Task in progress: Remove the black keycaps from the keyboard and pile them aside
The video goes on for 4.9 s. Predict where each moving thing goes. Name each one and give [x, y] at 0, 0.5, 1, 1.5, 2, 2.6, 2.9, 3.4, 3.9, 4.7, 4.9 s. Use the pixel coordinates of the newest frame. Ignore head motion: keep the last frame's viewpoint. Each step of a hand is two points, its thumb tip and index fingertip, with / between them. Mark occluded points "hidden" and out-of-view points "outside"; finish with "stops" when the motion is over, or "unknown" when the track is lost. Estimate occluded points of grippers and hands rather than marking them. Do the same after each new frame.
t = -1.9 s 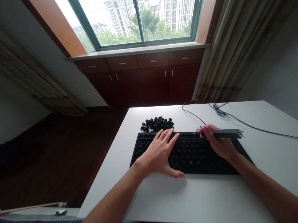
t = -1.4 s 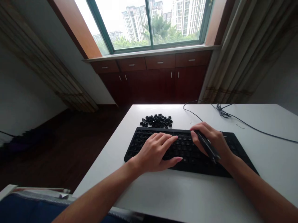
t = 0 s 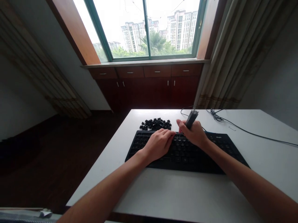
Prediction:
dark keycap puller tool: [190, 121] [189, 125] [191, 124] [189, 123] [182, 118] [179, 118] [185, 119] [187, 121] [187, 123] [185, 122] [184, 122]
right hand: [178, 121]/[181, 134] [179, 126]/[184, 136] [179, 123]/[178, 131] [178, 123]/[177, 131] [173, 119]/[174, 126] [170, 120]/[171, 126] [175, 121]/[179, 133] [173, 124]/[178, 136] [174, 124]/[177, 137] [176, 127]/[178, 134] [174, 127]/[178, 136]

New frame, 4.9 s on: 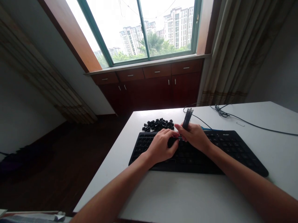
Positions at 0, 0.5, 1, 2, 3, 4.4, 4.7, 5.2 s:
dark keycap puller tool: [187, 120] [187, 120] [187, 122] [186, 124] [190, 124] [204, 122] [203, 123] [209, 121]
left hand: [178, 140]/[181, 138] [179, 139]/[180, 140] [180, 144]/[179, 129] [182, 140]/[189, 140] [182, 141]/[187, 139] [185, 136]/[190, 130] [187, 140]/[188, 130] [177, 142]/[179, 141]
right hand: [177, 126]/[182, 136] [176, 126]/[181, 136] [176, 127]/[178, 133] [175, 128]/[183, 141] [176, 126]/[183, 141] [186, 120]/[189, 134] [185, 121]/[190, 137] [190, 118]/[192, 133]

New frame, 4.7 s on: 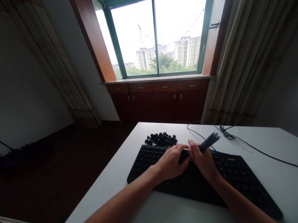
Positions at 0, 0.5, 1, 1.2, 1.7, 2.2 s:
dark keycap puller tool: [207, 144] [213, 143] [211, 143] [209, 142] [203, 141] [199, 141]
black keycap: hidden [178, 159] [164, 140] [165, 141] hidden hidden
left hand: [189, 160]/[191, 150] [179, 161]/[181, 160] [164, 141]/[167, 140] [166, 140]/[168, 139] [182, 158]/[185, 154] [183, 157]/[184, 155]
right hand: [188, 139]/[193, 157] [193, 138]/[195, 153] [191, 138]/[193, 154] [189, 139]/[193, 157] [186, 141]/[193, 160] [182, 144]/[185, 156]

